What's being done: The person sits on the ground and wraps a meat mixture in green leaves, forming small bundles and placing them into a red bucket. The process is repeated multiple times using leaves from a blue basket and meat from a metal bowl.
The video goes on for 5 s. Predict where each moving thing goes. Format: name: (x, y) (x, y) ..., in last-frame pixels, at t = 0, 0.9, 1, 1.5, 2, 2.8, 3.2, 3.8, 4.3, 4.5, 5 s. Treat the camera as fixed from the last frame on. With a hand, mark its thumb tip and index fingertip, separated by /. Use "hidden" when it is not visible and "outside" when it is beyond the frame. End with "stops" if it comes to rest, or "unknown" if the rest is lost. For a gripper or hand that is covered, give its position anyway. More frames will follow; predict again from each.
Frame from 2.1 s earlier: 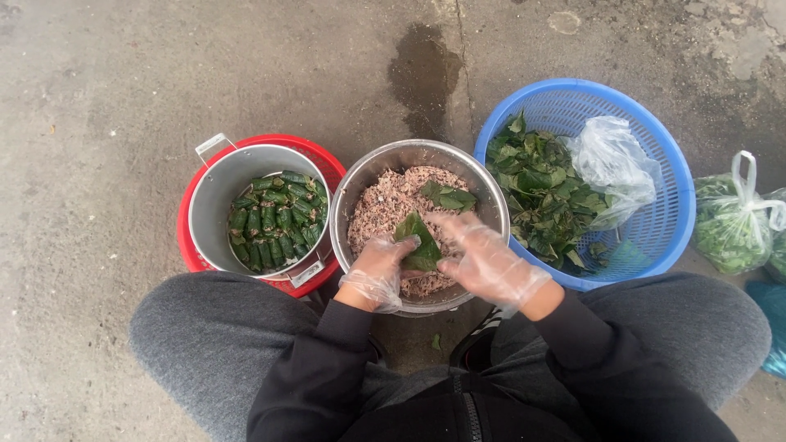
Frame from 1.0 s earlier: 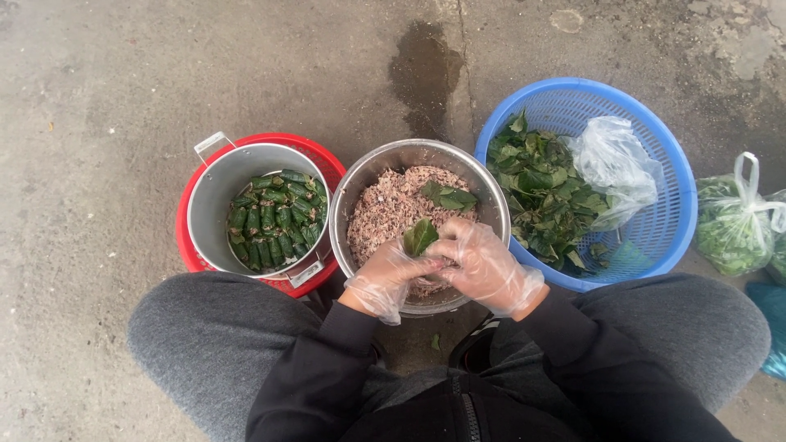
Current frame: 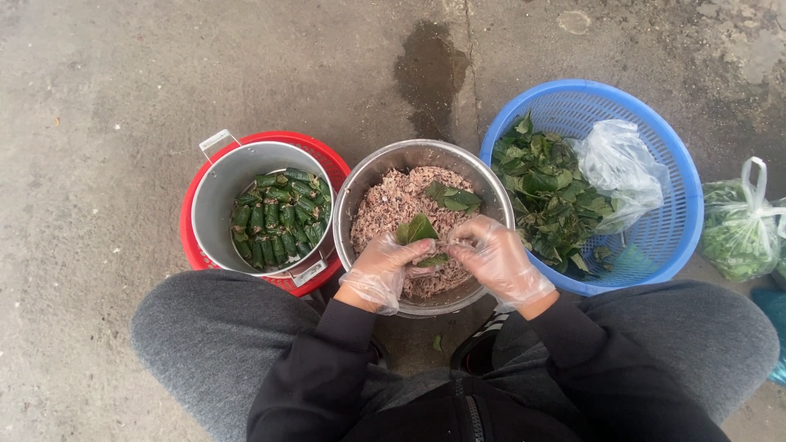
green leaf wrapped around meat: (420, 238) (425, 241) (425, 240) (421, 240) (415, 235) (406, 234) (403, 232) (416, 235) (423, 234) (420, 236) (426, 221)
left hand: (439, 242)/(433, 231) (422, 225)/(429, 232) (441, 232)/(441, 231) (437, 232)/(432, 237) (441, 243)/(433, 234) (438, 242)/(428, 226) (419, 234)/(413, 227) (434, 230)/(434, 228) (428, 229)/(429, 237) (422, 226)/(430, 234) (448, 240)/(451, 212)
right hand: (449, 250)/(451, 239) (447, 242)/(448, 230) (443, 243)/(445, 231) (444, 251)/(439, 239) (423, 265)/(431, 243) (462, 231)/(454, 223) (458, 239)/(459, 235) (431, 266)/(422, 243) (418, 274)/(425, 258) (426, 275)/(422, 252) (438, 254)/(432, 233)

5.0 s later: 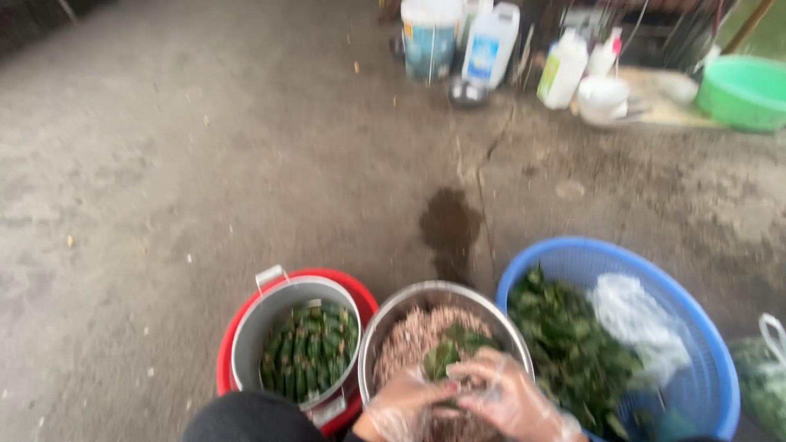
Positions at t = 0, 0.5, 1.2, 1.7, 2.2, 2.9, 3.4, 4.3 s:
green leaf wrapped around meat: (443, 363) (435, 312) (435, 343) (450, 346) (446, 357) (445, 357) (430, 362) (315, 374)
left hand: (462, 384)/(466, 357) (446, 320)/(459, 327) (448, 349)/(454, 343) (465, 366)/(464, 343) (445, 360)/(450, 344) (440, 363)/(444, 346) (434, 366)/(434, 352) (318, 376)/(319, 373)
right hand: (455, 398)/(449, 376) (457, 343)/(453, 332) (451, 366)/(451, 368) (470, 348)/(468, 350) (454, 370)/(448, 356) (448, 364)/(444, 345) (446, 380)/(429, 337) (466, 356)/(455, 335)

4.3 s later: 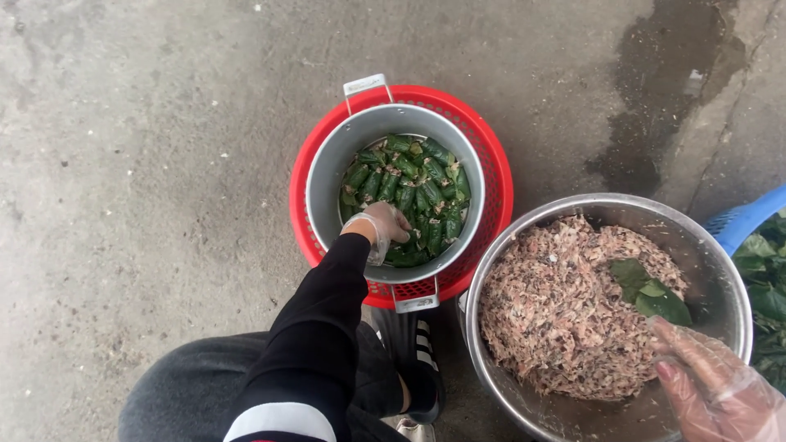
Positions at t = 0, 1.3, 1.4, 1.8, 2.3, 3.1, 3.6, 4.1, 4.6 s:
broad green leaf: (662, 304) (660, 297) (646, 289) (698, 315) (655, 416) (708, 398) (670, 397) (704, 382) (666, 372)
left hand: (406, 241)/(407, 235) (652, 328)/(679, 298) (647, 313)/(661, 283) (686, 340)/(680, 325) (699, 425)/(672, 389) outside/(689, 362) (705, 425)/(682, 377) (752, 420)/(694, 390) (775, 422)/(656, 345)
right hand: (664, 363)/(659, 320) outside outside outside (668, 417)/(673, 389) (717, 423)/(735, 415) (716, 414)/(708, 381) (750, 391)/(771, 386) (716, 400)/(738, 387)

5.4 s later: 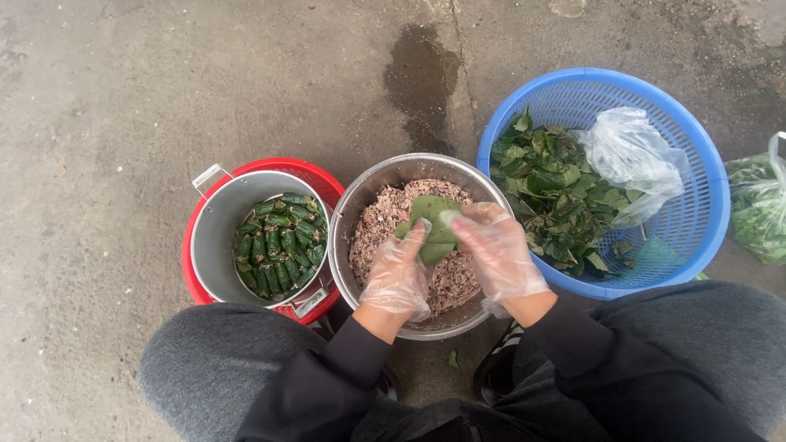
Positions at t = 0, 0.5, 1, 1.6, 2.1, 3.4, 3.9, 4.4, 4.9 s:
broad green leaf: (431, 227) (425, 240) (402, 238) (361, 225) (357, 221) (389, 232) (414, 253) stops
lump of minced meat: hidden hidden hidden hidden hidden (455, 248) (430, 250) (423, 253) (431, 250)
left hand: (427, 217)/(422, 220) (439, 212)/(417, 232) (409, 222)/(409, 215) (371, 214)/(360, 205) (366, 213)/(355, 202) (422, 219)/(384, 214) (432, 243)/(429, 238) (433, 246)/(435, 238) (430, 241)/(428, 236)
right hand: (444, 216)/(456, 212) (453, 234)/(453, 239) (466, 220)/(462, 228) (422, 268)/(420, 259) (404, 271)/(392, 269) (447, 250)/(437, 218) (437, 258)/(421, 241) (429, 259)/(421, 225) (443, 242)/(437, 230)

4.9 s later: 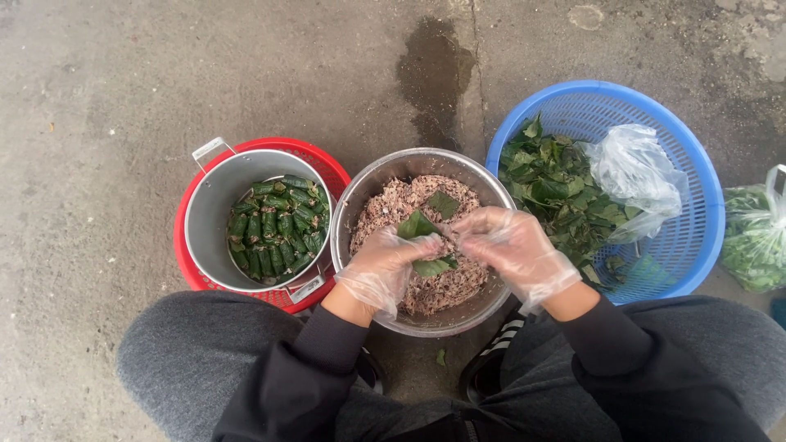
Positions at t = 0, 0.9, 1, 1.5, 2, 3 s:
left hand: (445, 237)/(441, 232) (449, 259)/(446, 244) (452, 263)/(447, 247) (459, 258)/(455, 244) (447, 246)/(447, 229) (442, 229)/(442, 228)
right hand: (458, 239)/(453, 227) (437, 275)/(432, 243) (440, 272)/(442, 252) (423, 272)/(423, 243) (462, 242)/(448, 212) (440, 268)/(438, 255)

